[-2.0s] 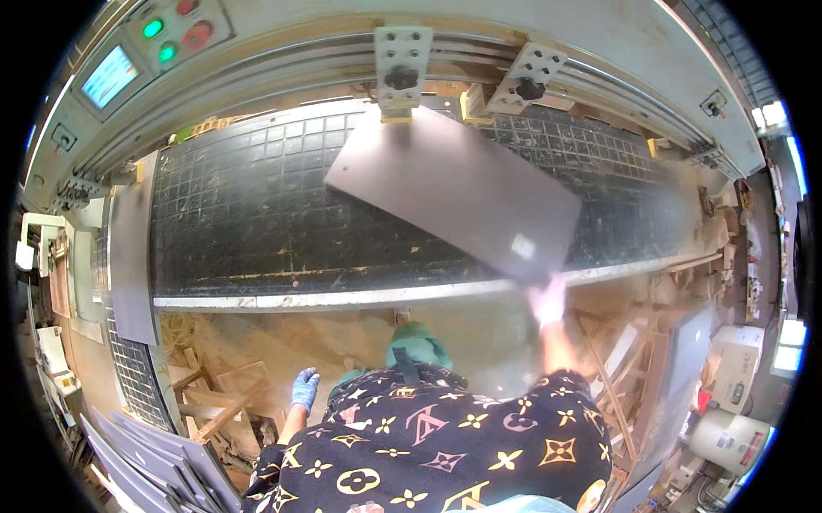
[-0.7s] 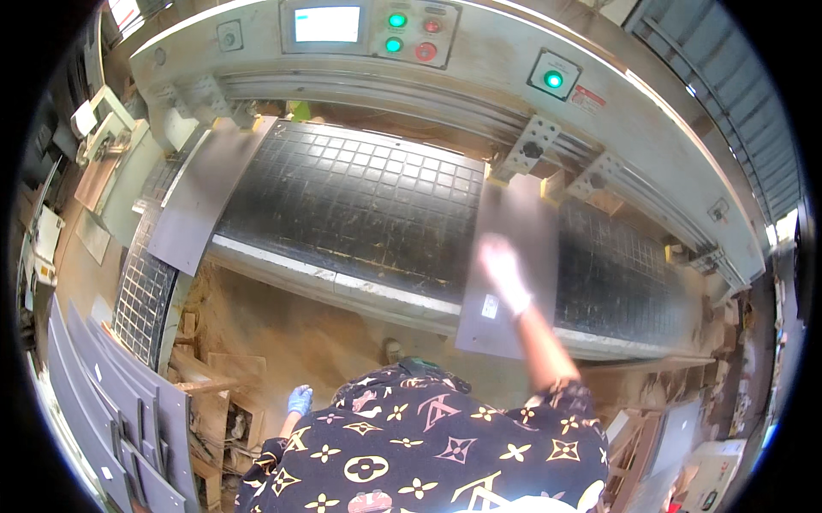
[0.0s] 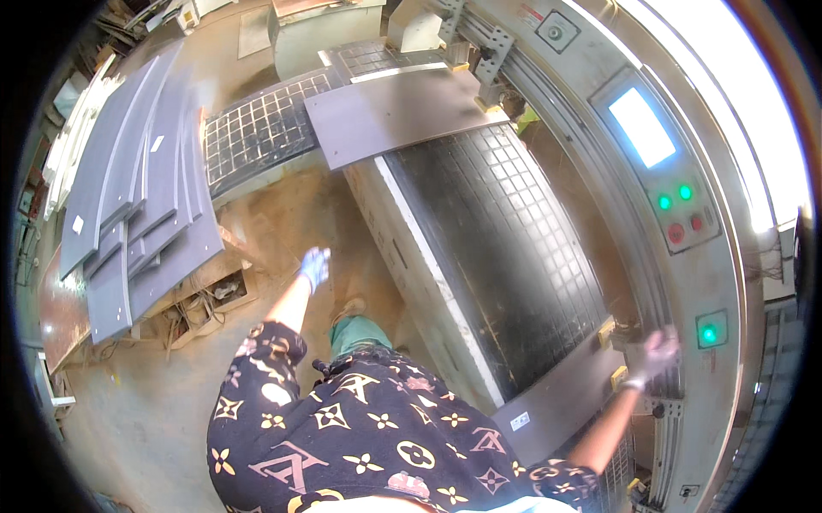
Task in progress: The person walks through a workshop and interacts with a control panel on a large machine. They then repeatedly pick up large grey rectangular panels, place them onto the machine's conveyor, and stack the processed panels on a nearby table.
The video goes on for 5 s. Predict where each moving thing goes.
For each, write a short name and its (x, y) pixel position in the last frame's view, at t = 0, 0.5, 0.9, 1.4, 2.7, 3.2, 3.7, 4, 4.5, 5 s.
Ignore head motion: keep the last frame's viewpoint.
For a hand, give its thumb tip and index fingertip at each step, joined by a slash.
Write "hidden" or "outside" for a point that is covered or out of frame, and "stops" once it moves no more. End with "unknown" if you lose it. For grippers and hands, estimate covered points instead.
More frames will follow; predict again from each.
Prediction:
plain grey rectangular panel: (398, 113) (396, 131) (406, 200) (435, 391) outside hidden hidden hidden hidden hidden
long grey rectangular panel: (103, 167) (103, 167) (103, 167) (103, 167) (103, 167) (103, 167) (103, 167) (103, 167) (140, 161) (170, 240)
left hand: (328, 252)/(324, 252) (341, 227)/(341, 220) (345, 191)/(346, 187) (400, 311)/(404, 324) outside (355, 469)/(345, 458) (257, 371)/(269, 369) (189, 276)/(193, 266) (153, 225)/(160, 225) (235, 309)/(243, 301)
right hand: (661, 334)/(671, 326) (414, 288)/(418, 289) (403, 306)/(402, 302) (343, 481)/(350, 476) outside outside (485, 450)/(483, 445) (483, 398)/(481, 398) (442, 314)/(438, 308) (351, 280)/(350, 255)

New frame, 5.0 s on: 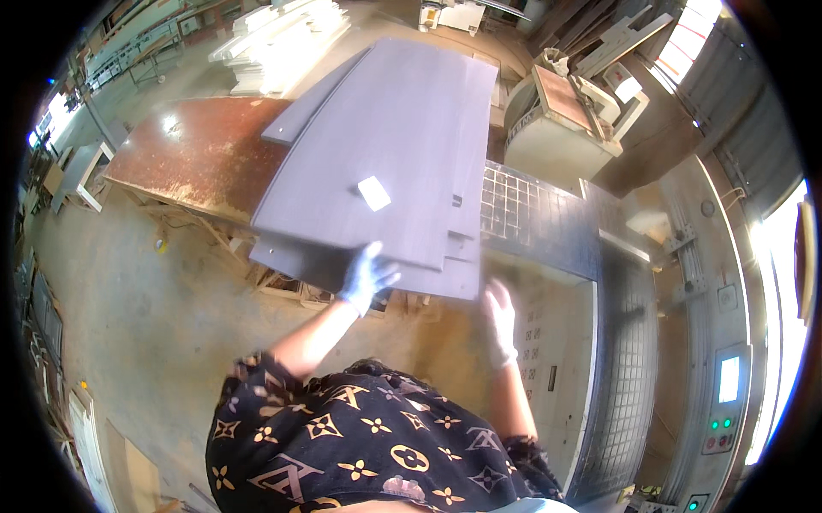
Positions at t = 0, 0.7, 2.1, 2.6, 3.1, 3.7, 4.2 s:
long grey rectangular panel: (366, 154) (393, 131) (340, 287) (515, 332) (564, 311) (572, 304) (582, 315)
left hand: (374, 245)/(379, 246) (394, 227)/(403, 175) (185, 367)/(184, 363) (380, 339)/(368, 312) (465, 313)/(456, 305) (485, 302)/(470, 302) (499, 295)/(483, 286)
right hand: (487, 293)/(493, 279) (471, 219)/(421, 191) (464, 326)/(461, 316) (580, 398)/(576, 392) (594, 357)/(593, 360) (589, 342)/(607, 344) (670, 335)/(682, 335)

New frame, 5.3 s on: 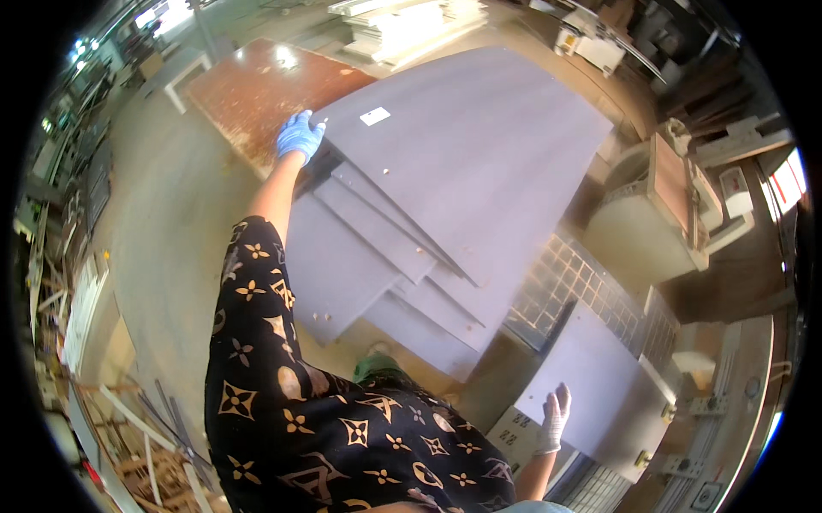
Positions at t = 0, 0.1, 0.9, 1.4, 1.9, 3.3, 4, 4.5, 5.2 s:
wide grey panel with white label: (475, 160) (465, 157) (477, 223) (467, 224) (474, 195) (518, 181) stops
left hand: (320, 124)/(305, 112) (313, 117)/(306, 114) (353, 309)/(369, 294) (357, 315)/(369, 310) (319, 242)/(309, 247) outside outside outside outside
right hand: (553, 397)/(562, 386) (519, 393)/(526, 381) (434, 406)/(443, 400) (357, 434)/(368, 433) (345, 421)/(356, 422) outside outside outside/(183, 511) outside

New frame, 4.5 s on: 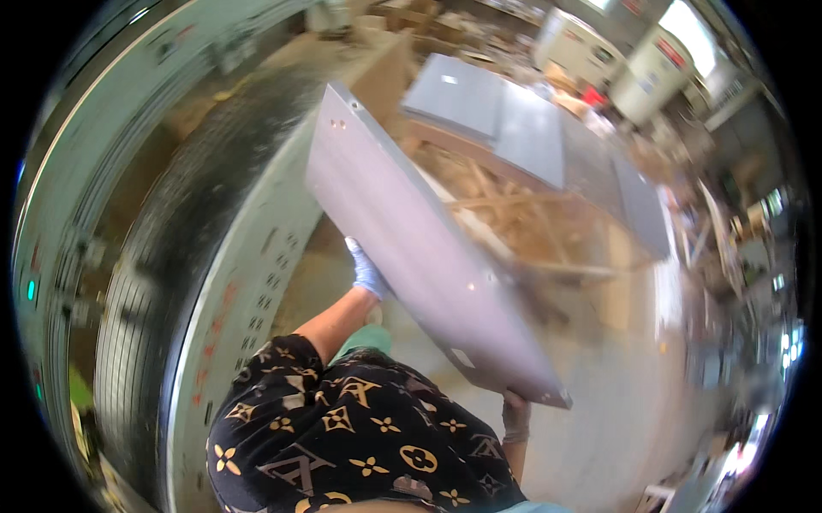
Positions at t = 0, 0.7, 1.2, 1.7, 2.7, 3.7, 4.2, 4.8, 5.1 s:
narrow grey panel with white label: (424, 263) (545, 166) hidden hidden hidden hidden (581, 482) (581, 482) hidden
left hand: (345, 239)/(392, 228) (491, 201)/(492, 199) (328, 369)/(323, 375) (399, 447)/(398, 448) outside outside outside outside outside
right hand: (505, 392)/(513, 378) (555, 231)/(548, 231) (469, 219)/(469, 224) (311, 288)/(314, 292) unknown

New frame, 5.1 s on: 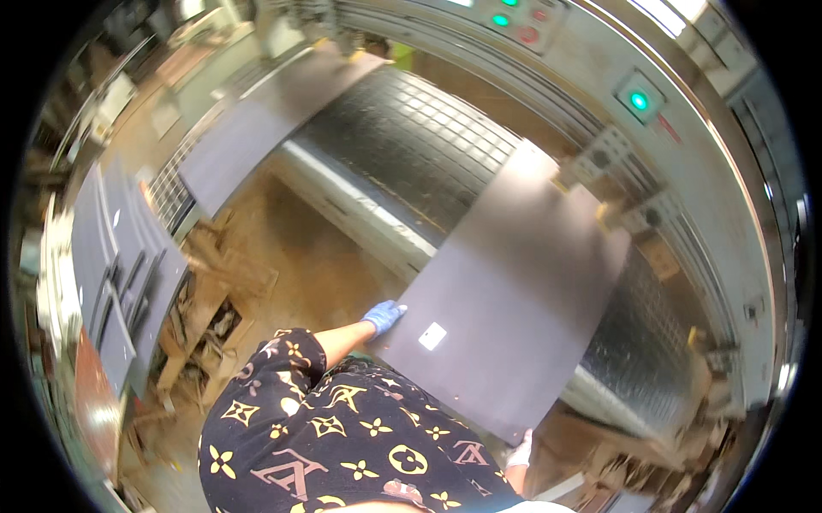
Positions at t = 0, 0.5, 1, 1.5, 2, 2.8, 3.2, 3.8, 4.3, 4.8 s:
long grey rectangular panel: (270, 122) (270, 122) (270, 122) (292, 136) (272, 160) (243, 225) (273, 203) (307, 169) (299, 151) (299, 147)
wide grey panel with white label: (514, 295) (575, 259) stops
left hand: (405, 308)/(396, 306) (359, 308)/(359, 309) (280, 350)/(281, 353) (261, 223)/(270, 225) (147, 205)/(149, 212) (249, 322)/(265, 331) (254, 312)/(257, 323) (214, 203)/(196, 190) (233, 250)/(236, 254) (235, 247)/(239, 254)
right hand: (532, 429)/(523, 426) (632, 179)/(639, 168) (601, 129)/(610, 117) (472, 305)/(474, 291) (445, 314)/(448, 306) (317, 223)/(329, 216) (357, 236)/(373, 240) (305, 244)/(302, 256) (339, 161)/(364, 146) (341, 138)/(366, 123)

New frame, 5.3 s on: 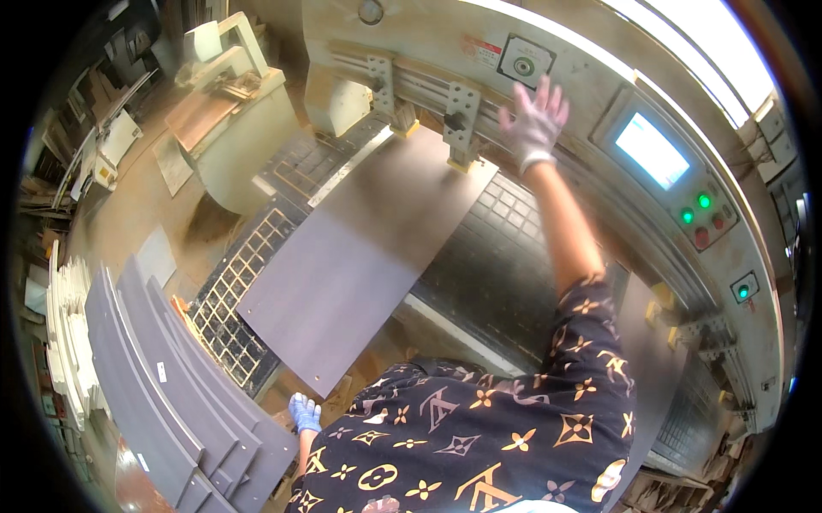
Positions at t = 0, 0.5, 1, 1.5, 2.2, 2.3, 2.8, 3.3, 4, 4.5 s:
wide grey panel with white label: (646, 378) (646, 378) (646, 378) (646, 378) (646, 378) (646, 378) (646, 378) (646, 378) (628, 482) (639, 488)
left hand: (296, 396)/(294, 396) (313, 395)/(314, 398) (360, 413)/(359, 406) (432, 435)/(428, 428) (515, 439)/(516, 440) (511, 437)/(512, 437) (509, 443)/(503, 440) (449, 510)/(447, 505) (516, 476)/(509, 463) (568, 450)/(552, 448)
right hand: (507, 110)/(521, 87) (444, 264)/(451, 243) (476, 490)/(474, 492) outside outside outside outside (539, 478)/(526, 470) outside outside

